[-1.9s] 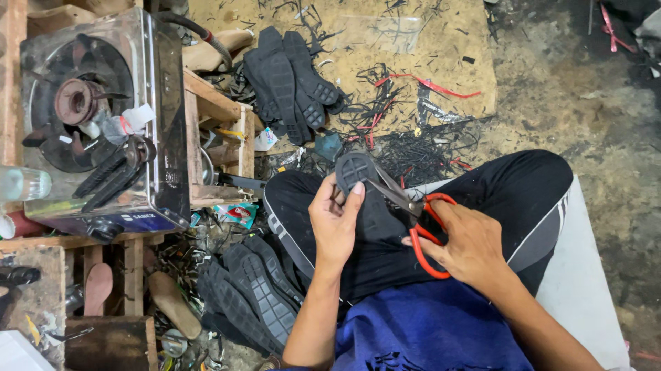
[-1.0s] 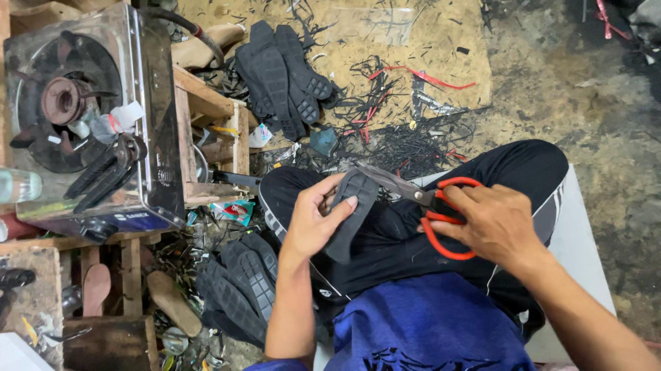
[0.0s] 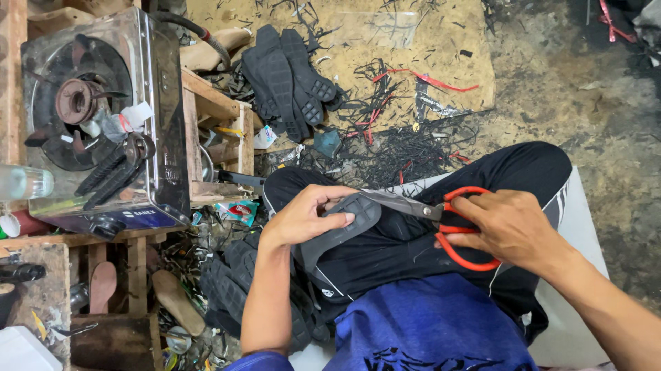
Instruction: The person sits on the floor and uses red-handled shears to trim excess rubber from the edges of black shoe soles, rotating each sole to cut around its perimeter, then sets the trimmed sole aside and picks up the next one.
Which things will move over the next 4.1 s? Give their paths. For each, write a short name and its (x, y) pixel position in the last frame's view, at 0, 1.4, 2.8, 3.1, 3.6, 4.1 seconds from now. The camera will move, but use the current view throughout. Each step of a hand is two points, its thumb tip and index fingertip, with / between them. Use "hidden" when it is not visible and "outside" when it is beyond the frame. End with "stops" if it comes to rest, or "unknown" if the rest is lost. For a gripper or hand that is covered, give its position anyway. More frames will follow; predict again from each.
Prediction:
red-handled shears: (434, 213) (406, 197) (420, 213) (417, 210) (426, 210) (427, 208)
black rubber shoe sole: (339, 227) (300, 179) (322, 163) (301, 167) (305, 157) (329, 162)
left hand: (351, 221)/(363, 200) (356, 185)/(305, 158) (359, 191)/(337, 156) (345, 178)/(309, 153) (342, 177)/(315, 152) (353, 177)/(338, 154)
right hand: (449, 241)/(453, 204) (396, 233)/(425, 193) (420, 240)/(436, 227) (412, 240)/(429, 214) (420, 237)/(431, 224) (419, 237)/(436, 206)

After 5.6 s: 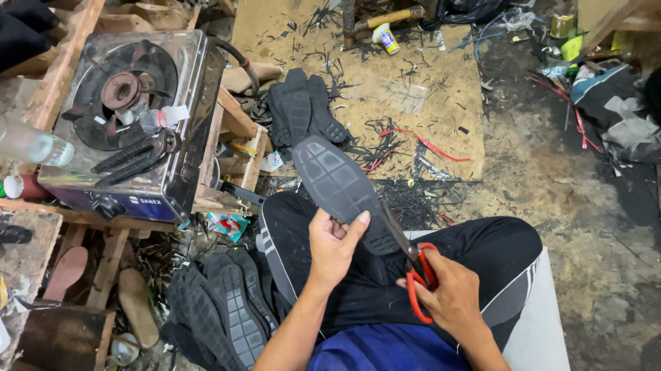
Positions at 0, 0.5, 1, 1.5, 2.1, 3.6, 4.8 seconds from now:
red-handled shears: (414, 258) (445, 234) (415, 253) (461, 227) (448, 236) (448, 241) (417, 240)
black rubber shoe sole: (344, 195) (328, 217) (379, 258) (310, 295) (242, 289) stops
black rubber shoe sole: (296, 109) (296, 109) (296, 109) (296, 109) (296, 109) (330, 124) (373, 217)
left hand: (364, 217)/(358, 201) (352, 232)/(344, 213) (373, 254)/(368, 229) (301, 268)/(285, 242) (306, 259)/(276, 246) (345, 119)/(329, 114) (375, 208)/(374, 196)
right hand: (399, 280)/(420, 252) (436, 247)/(431, 245) (406, 274)/(423, 243) (453, 238)/(452, 234) (446, 250)/(457, 238) (439, 248)/(433, 250) (406, 263)/(433, 245)

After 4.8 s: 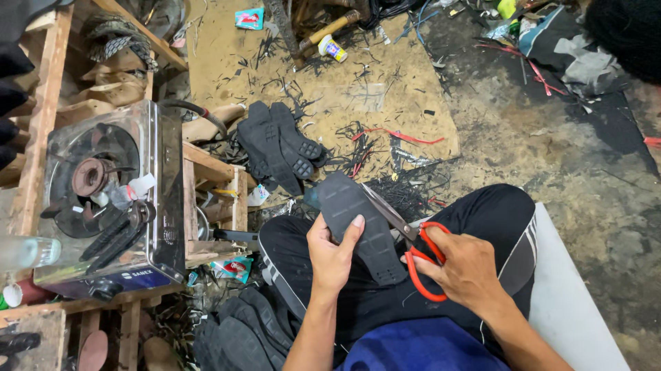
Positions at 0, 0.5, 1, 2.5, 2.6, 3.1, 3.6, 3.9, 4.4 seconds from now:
red-handled shears: (411, 235) (408, 238) (404, 236) (420, 239) (420, 239) (421, 248) (428, 243) (426, 247) (417, 246)
black rubber shoe sole: (360, 227) (354, 231) (358, 238) (351, 261) (350, 262) (346, 265) (347, 265) (348, 266) (328, 209)
left hand: (360, 218)/(356, 206) (357, 225)/(354, 212) (364, 236)/(360, 222) (361, 260)/(360, 222) (360, 261)/(360, 217) (353, 264)/(356, 221) (354, 266)/(360, 222) (360, 260)/(364, 241) (349, 230)/(333, 200)
right hand: (407, 261)/(428, 236) (406, 264)/(425, 237) (399, 263)/(422, 243) (427, 271)/(439, 232) (428, 271)/(439, 233) (429, 278)/(436, 243) (432, 273)/(442, 238) (433, 270)/(441, 242) (414, 267)/(415, 256)

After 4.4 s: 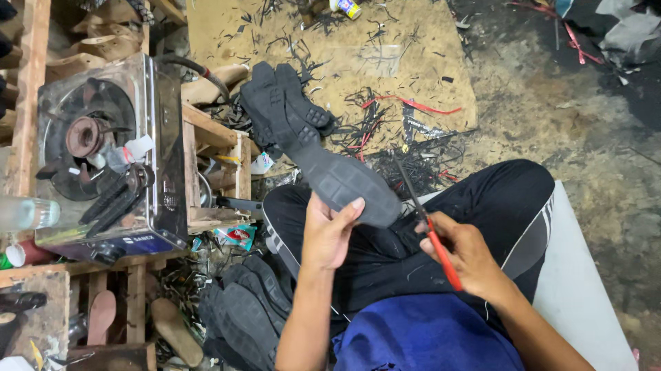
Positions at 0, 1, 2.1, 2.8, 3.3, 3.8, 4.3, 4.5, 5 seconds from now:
red-handled shears: (426, 221) (417, 219) (419, 227) (411, 228) (414, 232) (426, 218) (431, 218) (430, 213) (404, 215)
black rubber shoe sole: (336, 179) (319, 180) (322, 186) (328, 190) (334, 191) (330, 196) (355, 203) (355, 214) (371, 233)
left hand: (356, 201)/(340, 170) (352, 205)/(309, 162) (344, 203)/(320, 171) (348, 201)/(332, 171) (354, 205)/(343, 182) (348, 205)/(326, 177) (339, 193)/(324, 169) (326, 189)/(320, 175) (363, 206)/(360, 190)
right hand: (421, 242)/(422, 231) (412, 250)/(435, 219) (414, 259)/(433, 226) (408, 259)/(426, 225) (412, 256)/(427, 231) (416, 244)/(427, 231) (414, 239)/(421, 230) (420, 237)/(436, 234) (395, 252)/(418, 216)

